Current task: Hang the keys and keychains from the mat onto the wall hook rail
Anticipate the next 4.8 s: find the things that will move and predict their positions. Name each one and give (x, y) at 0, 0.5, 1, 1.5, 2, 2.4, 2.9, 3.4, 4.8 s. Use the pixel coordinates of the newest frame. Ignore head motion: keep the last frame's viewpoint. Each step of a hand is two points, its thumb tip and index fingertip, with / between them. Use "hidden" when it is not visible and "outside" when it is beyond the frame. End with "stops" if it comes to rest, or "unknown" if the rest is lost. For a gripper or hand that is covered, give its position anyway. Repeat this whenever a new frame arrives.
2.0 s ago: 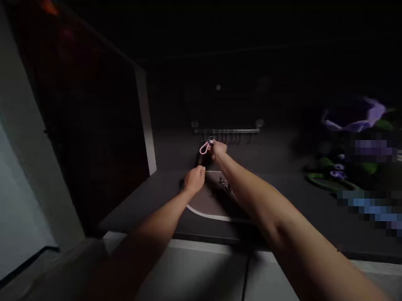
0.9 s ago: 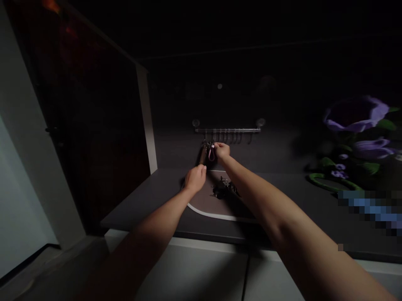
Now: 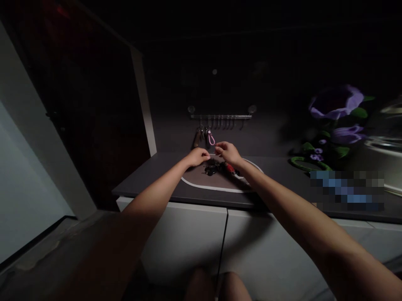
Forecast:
small dark key bunch: (207, 171) (207, 171) (209, 169) (210, 165) (210, 162) (212, 162) (216, 156) (214, 134) (212, 134)
left hand: (210, 158)/(210, 159) (210, 165)/(211, 166) (209, 162)/(209, 163) (210, 157)/(210, 158) (212, 154)/(210, 155) (213, 154)/(212, 155) (209, 151)/(209, 154) (206, 151)/(206, 156) (203, 150)/(203, 155)
right hand: (216, 148)/(214, 146) (219, 165)/(213, 164) (217, 166)/(213, 167) (215, 160)/(212, 160) (213, 158)/(212, 158) (214, 156)/(214, 157) (218, 150)/(218, 152) (216, 127)/(216, 129) (214, 126)/(213, 127)

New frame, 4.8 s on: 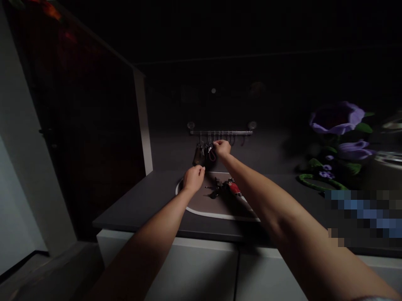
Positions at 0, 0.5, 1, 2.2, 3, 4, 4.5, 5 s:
keys with black fob: (214, 194) (214, 194) (214, 194) (215, 190) (213, 186) (216, 184) (216, 184) (218, 180)
left hand: (204, 167)/(204, 173) (205, 168)/(205, 173) (208, 173)/(209, 174) (213, 195)/(215, 188) (213, 180)/(213, 179) (213, 176)/(212, 175) (216, 177)/(213, 176) (215, 173)/(212, 174)
right hand: (214, 143)/(213, 143) (217, 143)/(216, 144) (219, 169)/(218, 168) (220, 185)/(218, 185) (215, 183)/(213, 179) (217, 175)/(218, 175) (217, 177)/(216, 175) (219, 172)/(220, 173)

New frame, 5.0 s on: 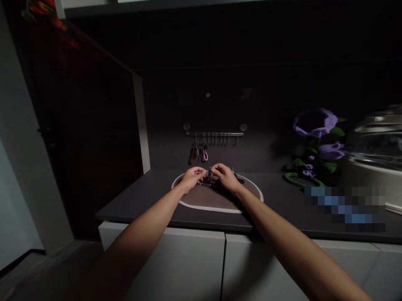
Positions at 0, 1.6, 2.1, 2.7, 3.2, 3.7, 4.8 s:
keys with black fob: (209, 177) (209, 150) stops
left hand: (208, 171)/(205, 172) (200, 168)/(200, 175) (200, 168)/(199, 176) (203, 173)/(206, 171) (207, 183)/(211, 181) (207, 180)/(207, 181) (209, 172)/(207, 171)
right hand: (211, 170)/(212, 171) (209, 142)/(208, 144) (210, 145)/(209, 146) (214, 162)/(213, 161) (215, 178)/(212, 178) (214, 179)/(211, 178) (210, 173)/(211, 174)

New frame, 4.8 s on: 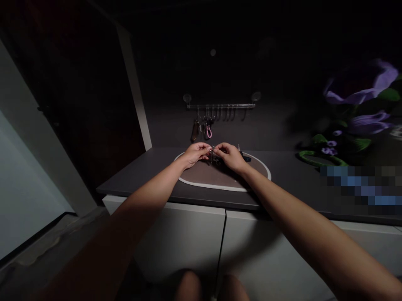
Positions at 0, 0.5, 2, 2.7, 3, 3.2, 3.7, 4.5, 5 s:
small metal key bunch: (212, 156) (214, 151) (216, 124) stops
silver keys on ring: hidden hidden (216, 160) (216, 160) (216, 160) (216, 160) (216, 161) (211, 154) (207, 152)
left hand: (213, 148)/(211, 149) (212, 146)/(210, 147) (209, 150)/(208, 153) (210, 152)/(209, 154) (213, 157)/(215, 157) (214, 161)/(219, 161) (213, 163)/(216, 163) (211, 152)/(211, 153) (204, 143)/(203, 145)
right hand: (214, 150)/(215, 151) (217, 145)/(219, 146) (219, 117)/(219, 117) (218, 123)/(219, 123) (220, 127)/(221, 126) (223, 133)/(223, 131) (232, 147)/(227, 145) (229, 149)/(225, 147) (223, 150)/(220, 147)

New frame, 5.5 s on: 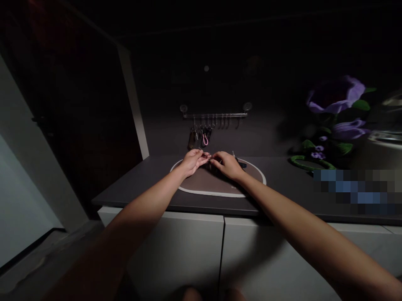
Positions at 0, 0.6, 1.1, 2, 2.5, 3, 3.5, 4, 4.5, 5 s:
silver keys on ring: (209, 159) (212, 163) (211, 160) (217, 144) (218, 131) stops
left hand: (203, 151)/(202, 152) (206, 154)/(205, 152) (213, 154)/(211, 155) (210, 156)/(209, 161) (209, 158)/(209, 162) (209, 158)/(209, 163) (209, 158)/(208, 163) (210, 160)/(209, 163) (212, 165)/(212, 165) (216, 167)/(215, 166)
right hand: (211, 160)/(211, 159) (215, 155)/(214, 157) (214, 156)/(213, 158) (218, 138)/(220, 140) (219, 122)/(218, 125) unknown

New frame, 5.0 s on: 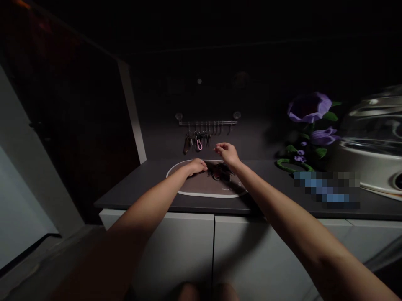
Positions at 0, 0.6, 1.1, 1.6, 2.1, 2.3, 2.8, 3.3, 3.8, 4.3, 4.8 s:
black-headed keys with clasp: (210, 170) (210, 172) (210, 169) (205, 163) (200, 155) (198, 154) (201, 156) (204, 157) (208, 161) stops
left hand: (209, 170)/(207, 169) (211, 170)/(211, 172) (208, 166)/(209, 166) (202, 158)/(204, 156) (198, 150)/(200, 148) (195, 148)/(196, 145) (200, 149)/(201, 146) (203, 151)/(204, 148) (206, 157)/(207, 155) (211, 157)/(210, 156) (210, 154)/(209, 155)
right hand: (217, 147)/(215, 146) (219, 158)/(215, 155) (219, 158)/(216, 155) (219, 158)/(215, 155) (216, 158)/(213, 156) (214, 158)/(211, 156) (210, 158)/(209, 154) (211, 157)/(210, 157) (217, 153)/(216, 154) (213, 155)/(213, 155) (213, 155)/(214, 156)

